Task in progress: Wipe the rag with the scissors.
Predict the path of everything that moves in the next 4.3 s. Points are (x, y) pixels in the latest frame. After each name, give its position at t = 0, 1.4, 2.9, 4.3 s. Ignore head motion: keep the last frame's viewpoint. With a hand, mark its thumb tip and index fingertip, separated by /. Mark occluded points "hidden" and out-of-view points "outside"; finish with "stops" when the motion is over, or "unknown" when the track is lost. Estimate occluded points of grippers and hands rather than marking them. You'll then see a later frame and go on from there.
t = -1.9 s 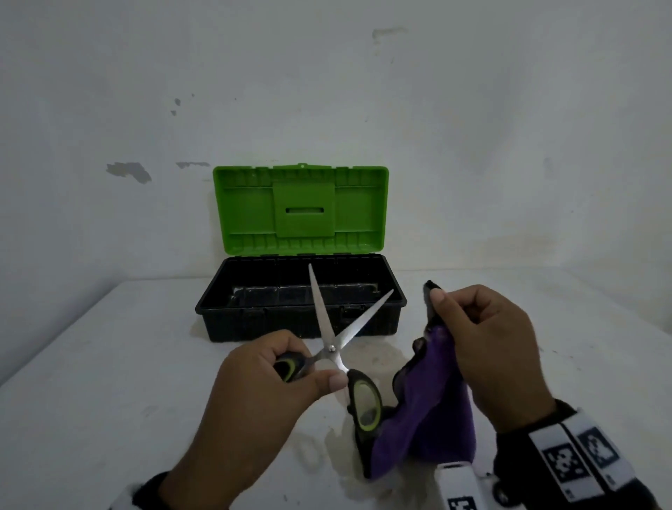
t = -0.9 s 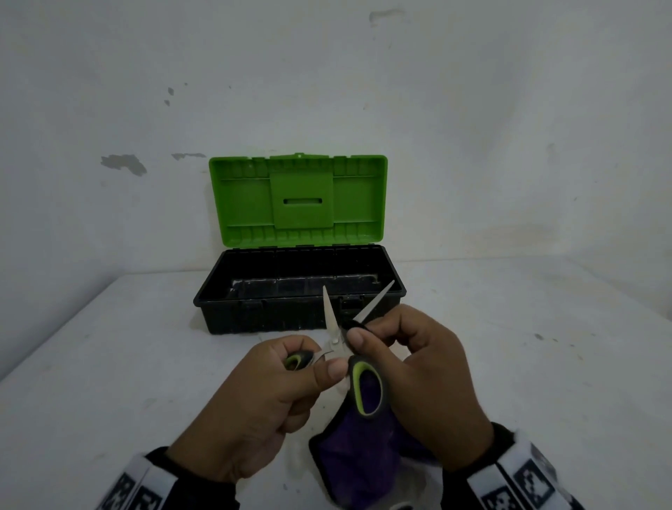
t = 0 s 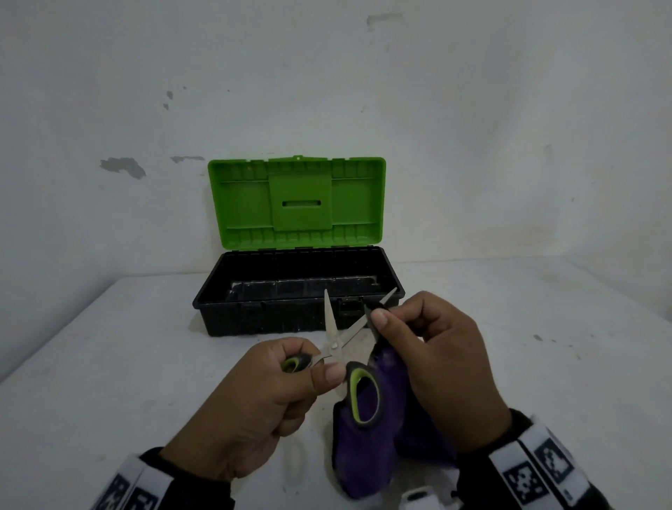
scissors with black and green handles: (335, 345) (316, 351) (304, 334) (312, 336)
purple rag with black edging: (380, 429) (445, 381) (368, 434) (375, 411)
left hand: (345, 379)/(323, 375) (299, 363)/(300, 362) (280, 297)/(297, 330) (286, 300)/(297, 336)
right hand: (377, 314)/(384, 328) (421, 277)/(435, 291) (316, 326)/(323, 334) (360, 287)/(369, 308)

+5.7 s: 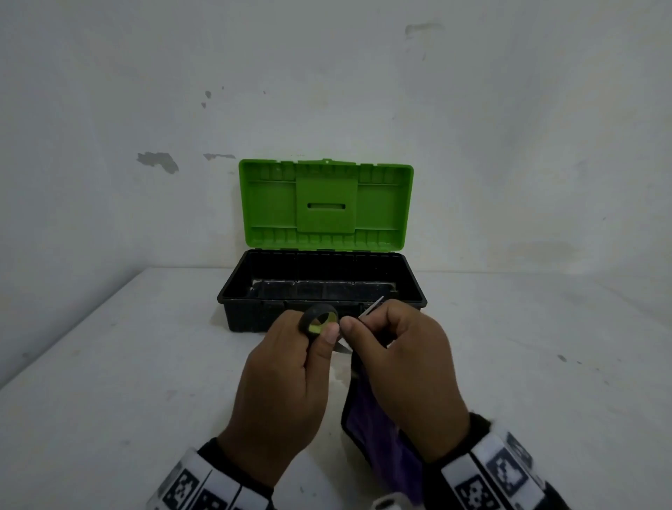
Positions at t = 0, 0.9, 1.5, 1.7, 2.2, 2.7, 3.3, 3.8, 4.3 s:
scissors with black and green handles: (332, 320) (341, 337) (339, 341) (340, 342) (330, 341) (348, 349) (337, 352) stops
purple rag with black edging: (380, 431) (386, 421) (386, 412) (390, 410) (403, 427) (396, 436) (397, 428) (396, 428) (401, 421)
left hand: (330, 330)/(332, 336) (330, 333)/(328, 339) (329, 336)/(326, 342) (333, 337)/(331, 343) (308, 305)/(316, 334) (331, 311)/(338, 345) (321, 318)/(325, 350) (321, 317)/(323, 349) (324, 313)/(327, 346)
right hand: (344, 319)/(357, 338) (370, 305)/(380, 329) (381, 296)/(390, 323) (384, 297)/(391, 323) (388, 334)/(394, 338) (370, 342)/(379, 353) (385, 321)/(391, 333) (387, 320)/(392, 332) (396, 311)/(401, 328)

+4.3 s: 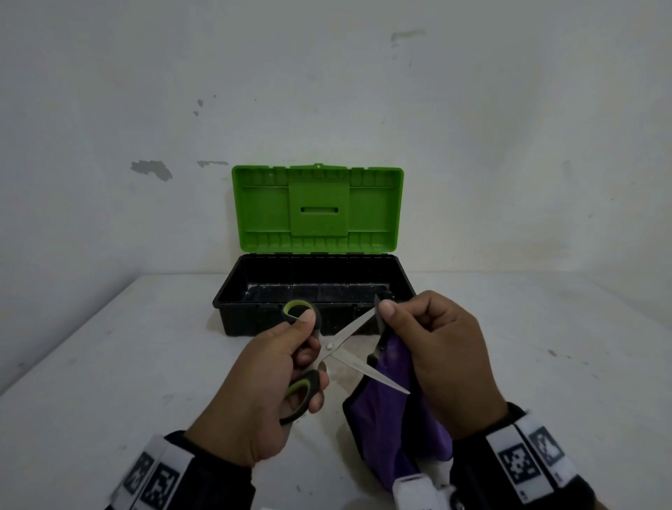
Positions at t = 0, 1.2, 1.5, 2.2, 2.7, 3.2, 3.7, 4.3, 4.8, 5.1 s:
scissors with black and green handles: (330, 346) (306, 335) (338, 322) (320, 334) (316, 327) (334, 335) (332, 339) stops
purple rag with black edging: (391, 415) (413, 411) (386, 415) (383, 429) (389, 433) (378, 415) (370, 430) (374, 429) (383, 412) (388, 405)
left hand: (316, 313)/(319, 345) (296, 316)/(304, 323) (327, 329)/(321, 342) (325, 340)/(298, 321) (347, 353)/(305, 358) (364, 369)/(317, 361) (362, 375)/(314, 369) (365, 377)/(313, 368) (368, 384)/(313, 375) (367, 386)/(313, 376)
right hand: (384, 309)/(390, 326) (422, 307)/(423, 335) (365, 305)/(355, 342) (355, 355)/(366, 355) (366, 355)/(377, 356) (362, 331)/(366, 315) (344, 333)/(351, 338) (353, 323)/(365, 333) (375, 304)/(385, 317) (380, 301)/(391, 317)

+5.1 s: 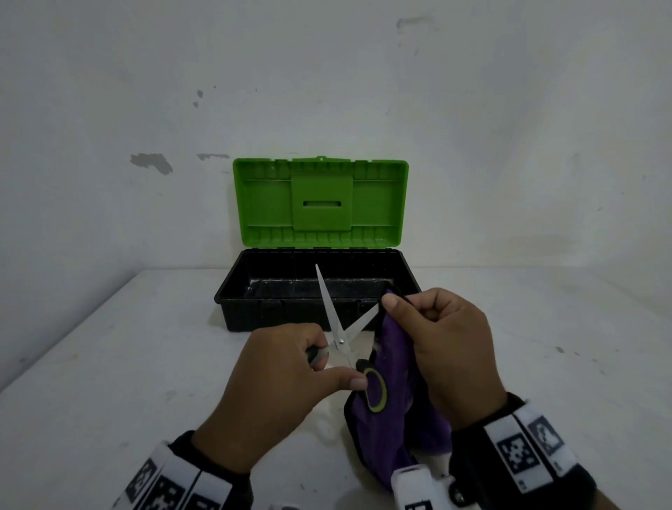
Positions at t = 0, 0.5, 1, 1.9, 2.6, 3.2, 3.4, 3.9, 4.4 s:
scissors with black and green handles: (341, 341) (343, 339) (330, 333) (341, 337) (341, 339) (334, 337) (328, 335) (351, 349) (344, 358)
purple rag with black edging: (395, 405) (390, 411) (413, 395) (375, 407) (382, 402) (414, 394) (417, 392) (385, 442) (388, 443)
left hand: (373, 386)/(317, 375) (374, 382)/(319, 373) (357, 364)/(306, 364) (351, 375)/(316, 371) (352, 366)/(313, 370) (356, 383)/(310, 371) (361, 370)/(304, 369) (379, 382)/(339, 387) (375, 393)/(327, 390)
right hand: (387, 298)/(398, 314) (378, 308)/(387, 322) (415, 291)/(423, 305) (368, 308)/(378, 324) (386, 297)/(397, 317) (423, 283)/(429, 305) (423, 300)/(431, 311) (367, 344)/(382, 343) (373, 337)/(388, 342)

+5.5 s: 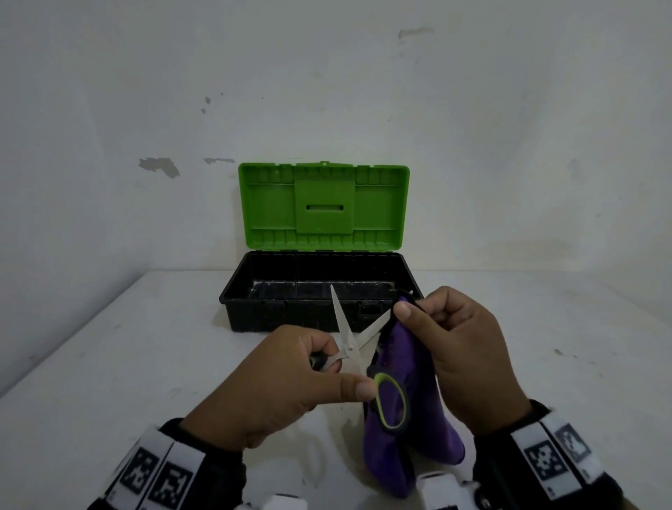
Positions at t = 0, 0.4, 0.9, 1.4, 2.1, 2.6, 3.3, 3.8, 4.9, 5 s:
scissors with black and green handles: (350, 349) (344, 344) (339, 351) (349, 336) (333, 347) (340, 339) (344, 338) (348, 337) (344, 306) (344, 306)
purple rag with black edging: (413, 405) (429, 394) (461, 390) (421, 340) (365, 417) (369, 415) (374, 397) (385, 394) (376, 398) (373, 399)
left hand: (381, 391)/(328, 383) (364, 380)/(329, 372) (315, 362)/(324, 358) (321, 331)/(323, 346) (315, 309)/(330, 325) (320, 299)/(328, 325) (327, 296)/(333, 321) (331, 297)/(333, 322) (348, 309)/(348, 322) (350, 313)/(347, 323)
right hand: (401, 308)/(413, 322) (445, 305)/(452, 318) (500, 282)/(504, 299) (407, 276)/(427, 282) (343, 351)/(358, 351) (351, 329)/(369, 337) (369, 312)/(388, 322) (394, 295)/(405, 312) (356, 319)/(372, 332) (350, 320)/(362, 333)

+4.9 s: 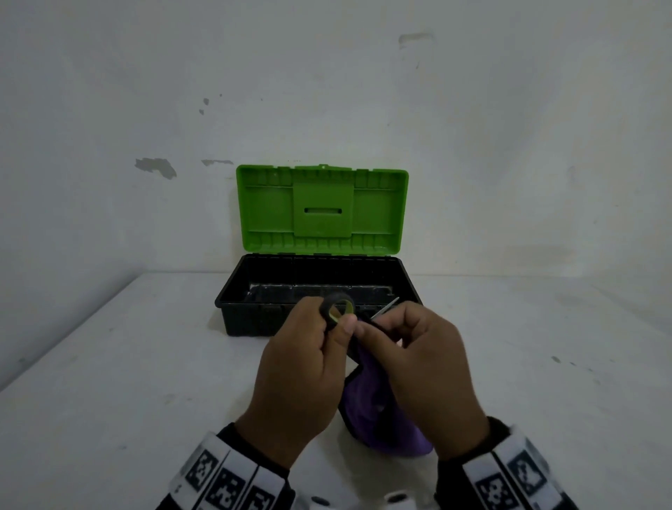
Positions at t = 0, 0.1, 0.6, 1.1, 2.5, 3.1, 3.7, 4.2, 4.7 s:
scissors with black and green handles: (342, 312) (343, 313) (331, 321) (336, 324) (323, 341) (343, 350) (344, 359) (338, 358) (334, 361)
purple rag with black edging: (375, 408) (372, 409) (369, 402) (372, 401) (404, 382) (378, 414) (380, 414) (384, 409) (375, 413)
left hand: (347, 316)/(347, 329) (349, 320)/(345, 330) (337, 324)/(335, 331) (343, 328)/(339, 334) (308, 300)/(313, 328) (328, 313)/(333, 336) (333, 319)/(335, 346) (330, 315)/(333, 339) (325, 317)/(328, 346)
right hand: (354, 326)/(371, 339) (349, 327)/(360, 341) (355, 313)/(372, 330) (363, 312)/(381, 330) (421, 287)/(431, 306) (362, 349)/(382, 351) (381, 323)/(399, 341) (382, 321)/(399, 341) (375, 328)/(389, 342)

